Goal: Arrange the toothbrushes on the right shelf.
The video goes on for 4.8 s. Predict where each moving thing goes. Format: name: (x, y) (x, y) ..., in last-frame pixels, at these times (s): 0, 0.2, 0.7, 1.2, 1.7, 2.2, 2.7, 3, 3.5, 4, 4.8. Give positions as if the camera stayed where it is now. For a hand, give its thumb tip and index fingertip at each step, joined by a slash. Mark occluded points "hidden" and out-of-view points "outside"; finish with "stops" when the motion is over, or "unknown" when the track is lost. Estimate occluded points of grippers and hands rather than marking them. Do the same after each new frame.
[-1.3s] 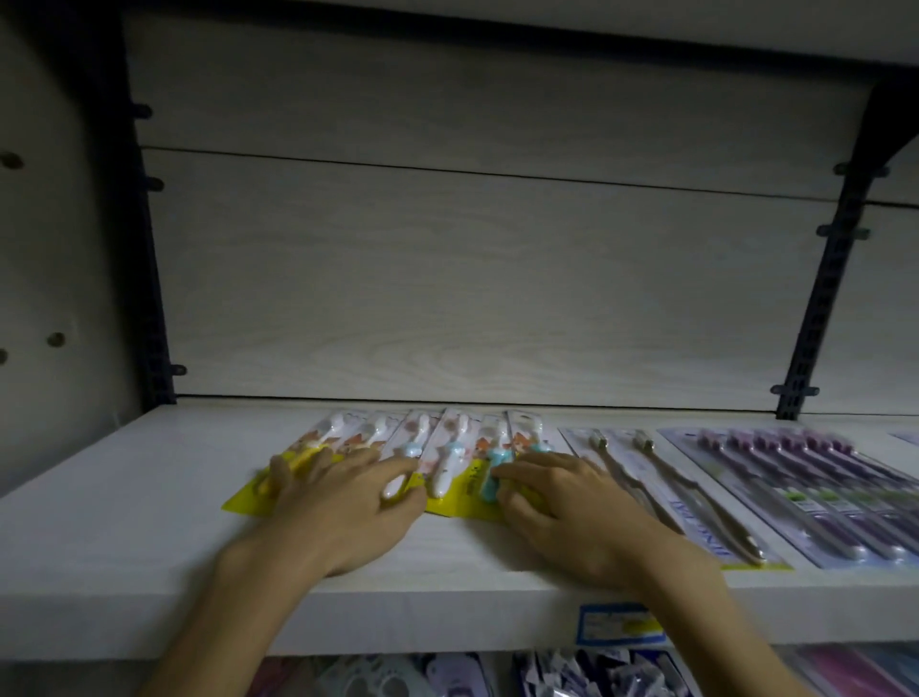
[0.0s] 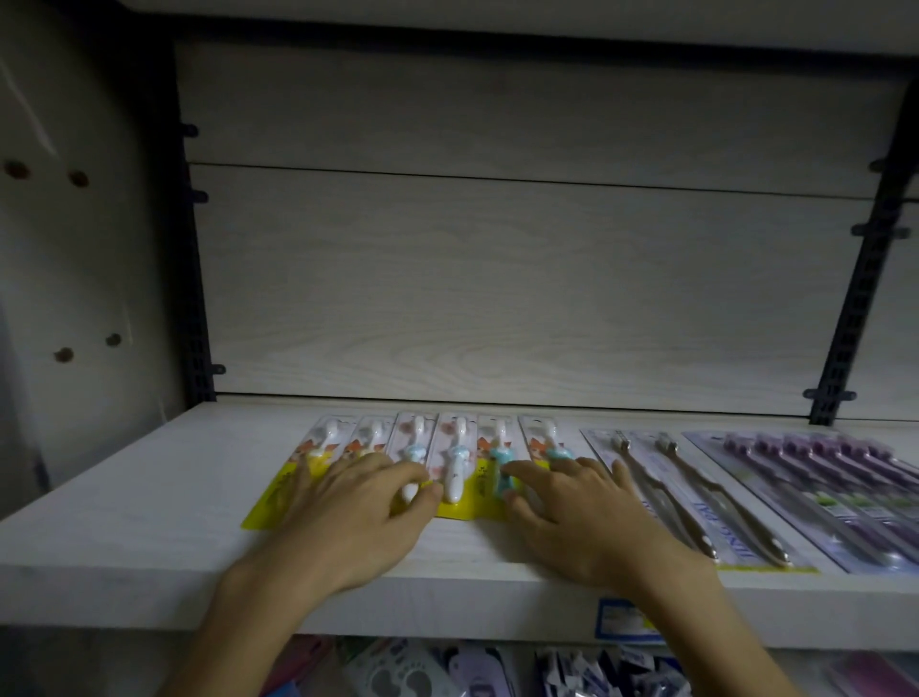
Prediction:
yellow children's toothbrush pack: (302, 467) (301, 468) (300, 468) (298, 469) (285, 478) (270, 499) (280, 497) (285, 496) (280, 497) (277, 497) (289, 496)
yellow children's toothbrush pack: (355, 464) (355, 466) (359, 467) (357, 468) (343, 477) (332, 499) (344, 495) stops
white children's toothbrush pack: (411, 463) (413, 464) (415, 466) (412, 466) (401, 477) (393, 501) (402, 498) (407, 497) (405, 498) (409, 500) (414, 500)
white children's toothbrush pack: (457, 463) (459, 465) (463, 470) (464, 470) (447, 481) (439, 512) (452, 510) (455, 510) (455, 511) (462, 510) (465, 511)
teal children's toothbrush pack: (501, 463) (503, 464) (507, 464) (508, 466) (502, 476) (502, 502) (507, 500) (508, 501) (509, 502) (515, 501) (518, 503)
teal children's toothbrush pack: (557, 461) (554, 461) (553, 463) (555, 467) (554, 476) (559, 503) (564, 501) (569, 501) (569, 503) (569, 502) (577, 504)
left hand: (440, 481)/(435, 485) (449, 492)/(442, 494) (449, 512)/(451, 485) (432, 500)/(431, 458) (417, 533)/(428, 481) (400, 571)/(419, 517) (408, 560)/(410, 510) (413, 559)/(408, 505) (406, 561)/(398, 499) (409, 571)/(415, 492) (419, 570)/(418, 480)
right hand: (507, 485)/(501, 456) (509, 487)/(507, 463) (502, 487)/(499, 468) (484, 488)/(484, 447) (450, 508)/(447, 481) (454, 550)/(449, 498) (467, 568)/(470, 530) (472, 573)/(487, 480) (488, 577)/(501, 488) (484, 573)/(485, 493) (483, 568)/(486, 486)

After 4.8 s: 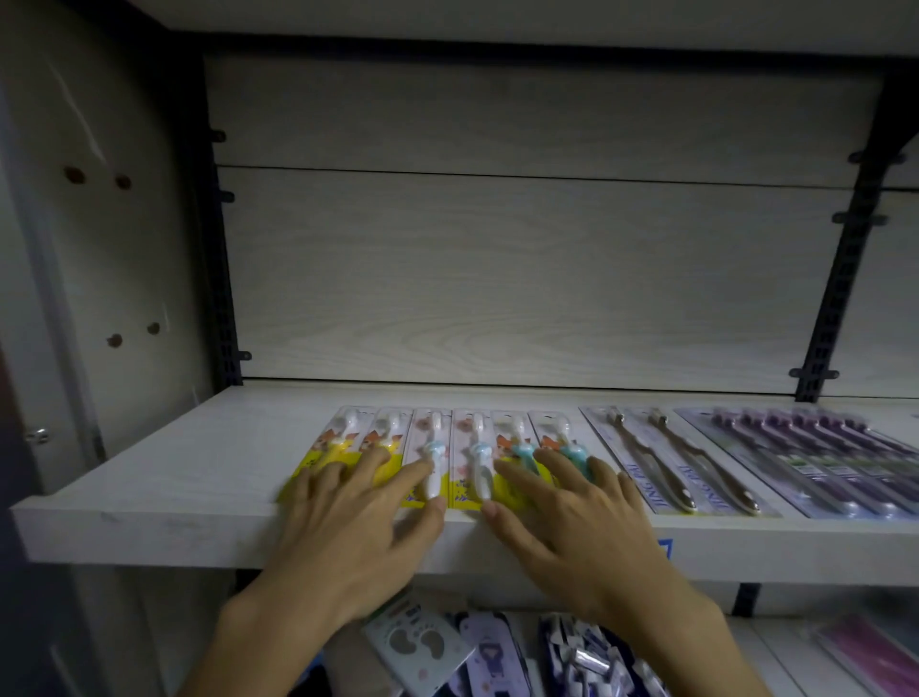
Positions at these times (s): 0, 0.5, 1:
right hand: (490, 505)/(492, 447) (489, 510)/(483, 463) (481, 507)/(479, 463)

